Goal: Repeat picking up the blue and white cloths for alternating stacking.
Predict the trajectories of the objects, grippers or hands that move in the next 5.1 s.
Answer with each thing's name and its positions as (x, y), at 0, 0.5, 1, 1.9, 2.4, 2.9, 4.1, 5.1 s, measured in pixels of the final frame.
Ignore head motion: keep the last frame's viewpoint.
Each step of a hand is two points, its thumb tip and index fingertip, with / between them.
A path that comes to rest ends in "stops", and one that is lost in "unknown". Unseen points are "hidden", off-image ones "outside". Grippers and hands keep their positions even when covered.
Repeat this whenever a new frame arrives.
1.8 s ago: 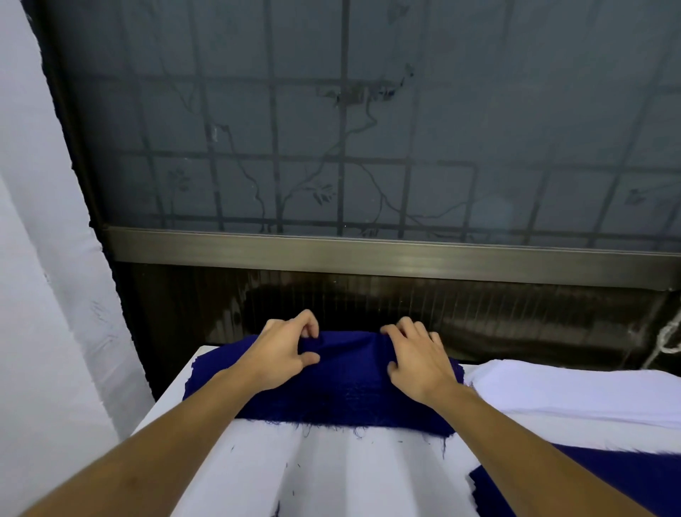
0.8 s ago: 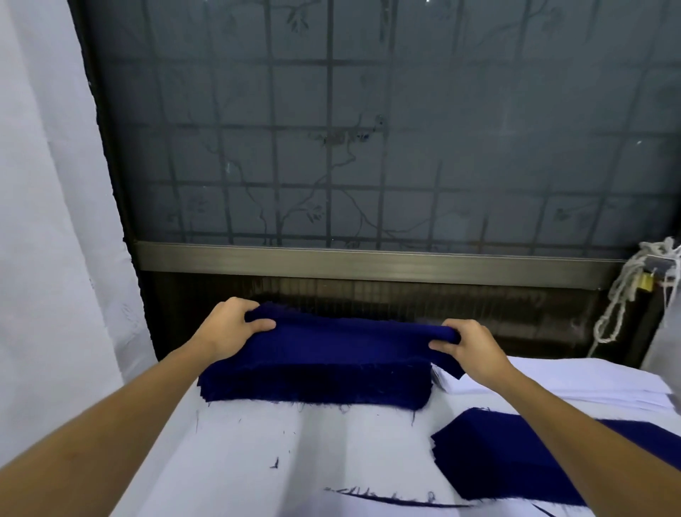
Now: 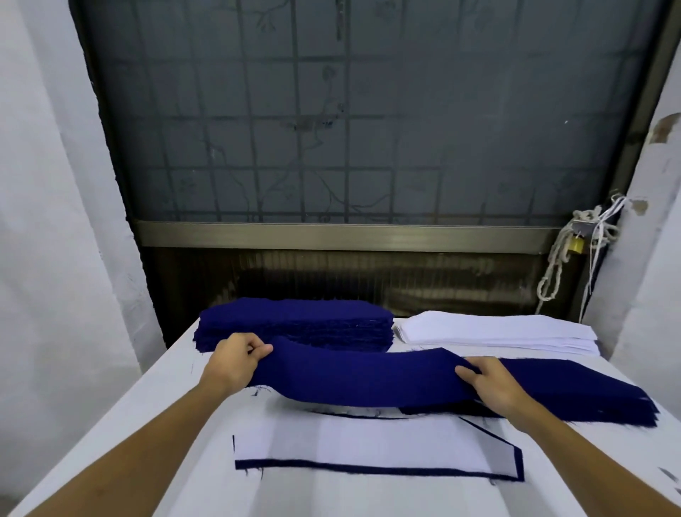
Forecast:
blue cloth piece: (362, 376) (370, 435) (374, 443) (369, 443) (407, 390) (495, 371) (517, 376) (517, 376)
blue cloth piece: (296, 310) (296, 310) (296, 310) (296, 310) (296, 310) (296, 310) (296, 310) (311, 306)
left hand: (266, 342)/(268, 351) (266, 399)/(256, 415) (267, 408)/(249, 428) (258, 420)/(266, 428) (306, 367)/(306, 364) (392, 346)/(409, 344) (325, 315)/(330, 318) (300, 313)/(298, 314)
right hand: (460, 367)/(453, 380) (486, 427)/(475, 423) (489, 434)/(489, 424) (487, 446)/(477, 428) (540, 392)/(517, 385) (622, 376)/(598, 361) (479, 337)/(467, 333) (334, 307)/(337, 287)

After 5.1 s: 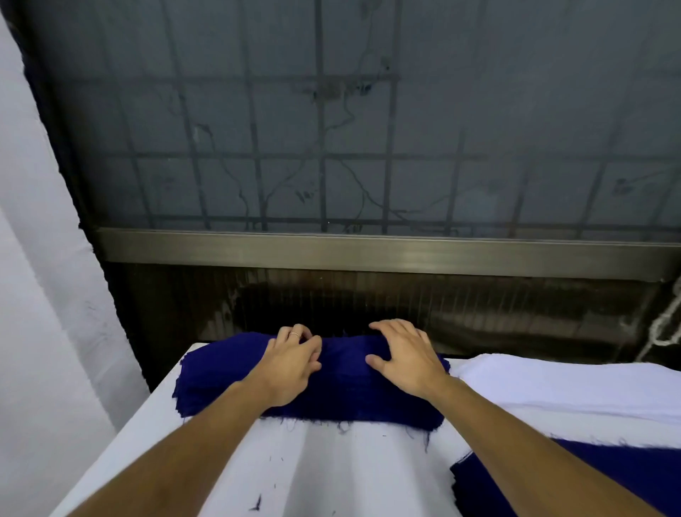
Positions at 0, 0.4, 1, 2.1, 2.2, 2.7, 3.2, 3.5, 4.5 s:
blue cloth piece: (335, 357) (330, 356) (333, 343) (427, 486) (431, 506) outside outside outside hidden
left hand: (318, 361)/(316, 364) (318, 358)/(313, 351) (291, 319)/(288, 308) (292, 455)/(285, 475) (289, 480)/(281, 504) outside outside outside (494, 366)/(477, 359)
right hand: (366, 353)/(367, 322) (351, 360)/(349, 334) (386, 330)/(388, 326) outside outside outside outside outside (523, 374)/(533, 374)

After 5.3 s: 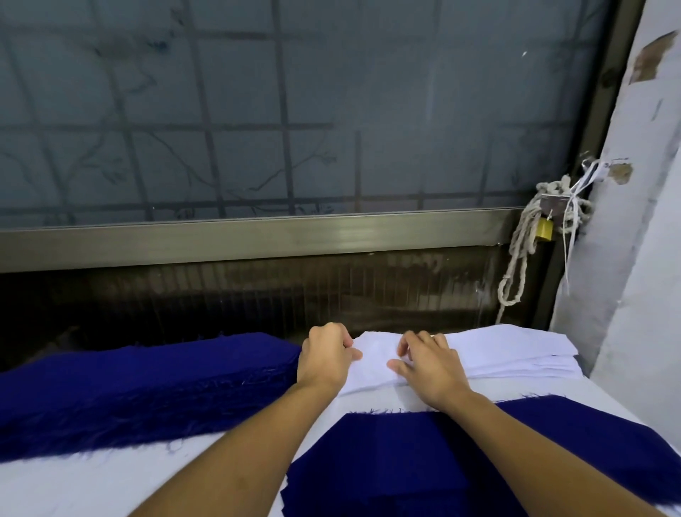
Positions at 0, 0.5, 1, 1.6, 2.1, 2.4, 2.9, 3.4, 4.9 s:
white cloth piece: (468, 350) (462, 344) (358, 357) (261, 481) outside outside outside outside hidden
left hand: (355, 349)/(348, 349) (359, 323)/(355, 325) (202, 309)/(203, 338) (2, 475)/(7, 503) outside outside outside outside (356, 351)/(345, 343)
right hand: (387, 355)/(398, 348) (376, 335)/(375, 323) (413, 358)/(412, 357) (414, 475)/(423, 501) outside outside outside outside (387, 360)/(397, 358)

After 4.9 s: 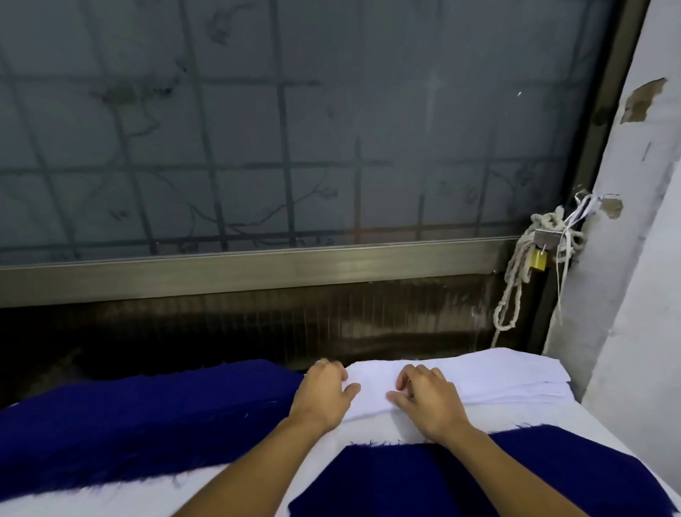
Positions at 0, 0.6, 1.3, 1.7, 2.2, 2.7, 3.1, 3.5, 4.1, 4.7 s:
white cloth piece: (463, 373) (460, 373) (380, 353) (295, 385) (274, 492) outside outside outside outside outside
left hand: (356, 379)/(345, 369) (357, 365)/(347, 368) (289, 326)/(285, 345) (124, 375)/(125, 393) (36, 512)/(47, 509) outside outside outside outside (89, 409)/(95, 403)
right hand: (386, 387)/(396, 385) (388, 383)/(399, 377) (414, 360)/(416, 371) (411, 397)/(421, 418) (402, 497)/outside outside outside outside outside (291, 400)/(285, 401)

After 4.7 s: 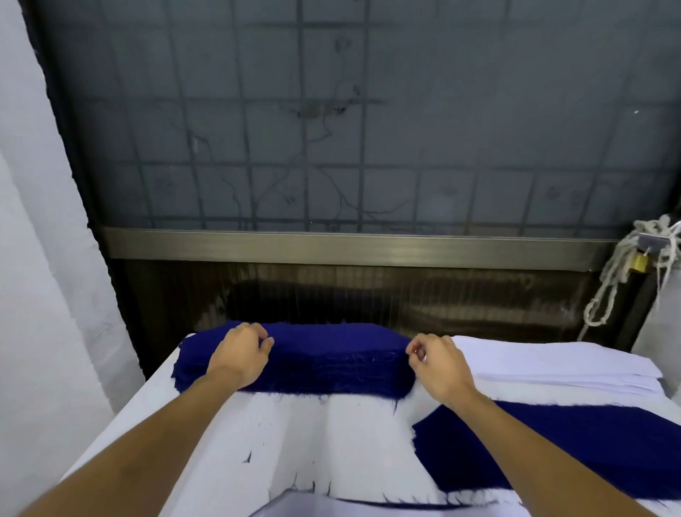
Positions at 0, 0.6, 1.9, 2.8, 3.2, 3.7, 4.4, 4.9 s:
blue cloth piece: (303, 340) (313, 337) (318, 332) (387, 427) (397, 507) outside outside outside
left hand: (267, 337)/(267, 334) (278, 343)/(276, 349) (250, 321)/(250, 317) (252, 406)/(256, 412) (255, 478)/(252, 495) (259, 509)/outside (260, 507)/(251, 504) outside
right hand: (411, 351)/(406, 351) (363, 335)/(368, 321) (400, 313)/(386, 311) (507, 420)/(497, 429) (542, 508)/(531, 496) outside/(550, 501) outside/(557, 505) outside

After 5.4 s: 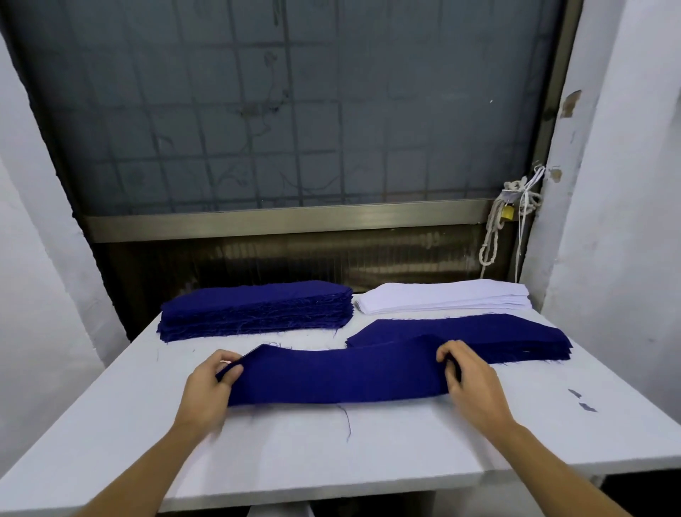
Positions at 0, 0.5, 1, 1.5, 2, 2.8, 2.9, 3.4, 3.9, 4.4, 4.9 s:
blue cloth piece: (340, 375) (424, 329) (442, 346) (435, 344) (470, 340) stops
blue cloth piece: (255, 296) (255, 296) (255, 296) (255, 296) (255, 296) (255, 296) (272, 283) (271, 284) (272, 270) (302, 299) (335, 357)
left hand: (235, 367)/(242, 363) (336, 304)/(349, 305) (361, 328)/(369, 329) (350, 323)/(353, 321) (285, 277)/(285, 277) (265, 294)/(261, 296) (264, 295)/(259, 298) (261, 295)/(257, 293) (261, 280)/(257, 272) (256, 305)/(242, 311) (259, 342)/(261, 351)
right hand: (452, 367)/(439, 363) (526, 311)/(507, 307) (540, 327)/(530, 322) (524, 317)/(513, 307) (395, 283)/(389, 278) (300, 289)/(304, 270) (297, 291)/(301, 272) (294, 294)/(290, 278) (296, 281)/(299, 281) (360, 280)/(357, 299) (409, 334)/(404, 351)

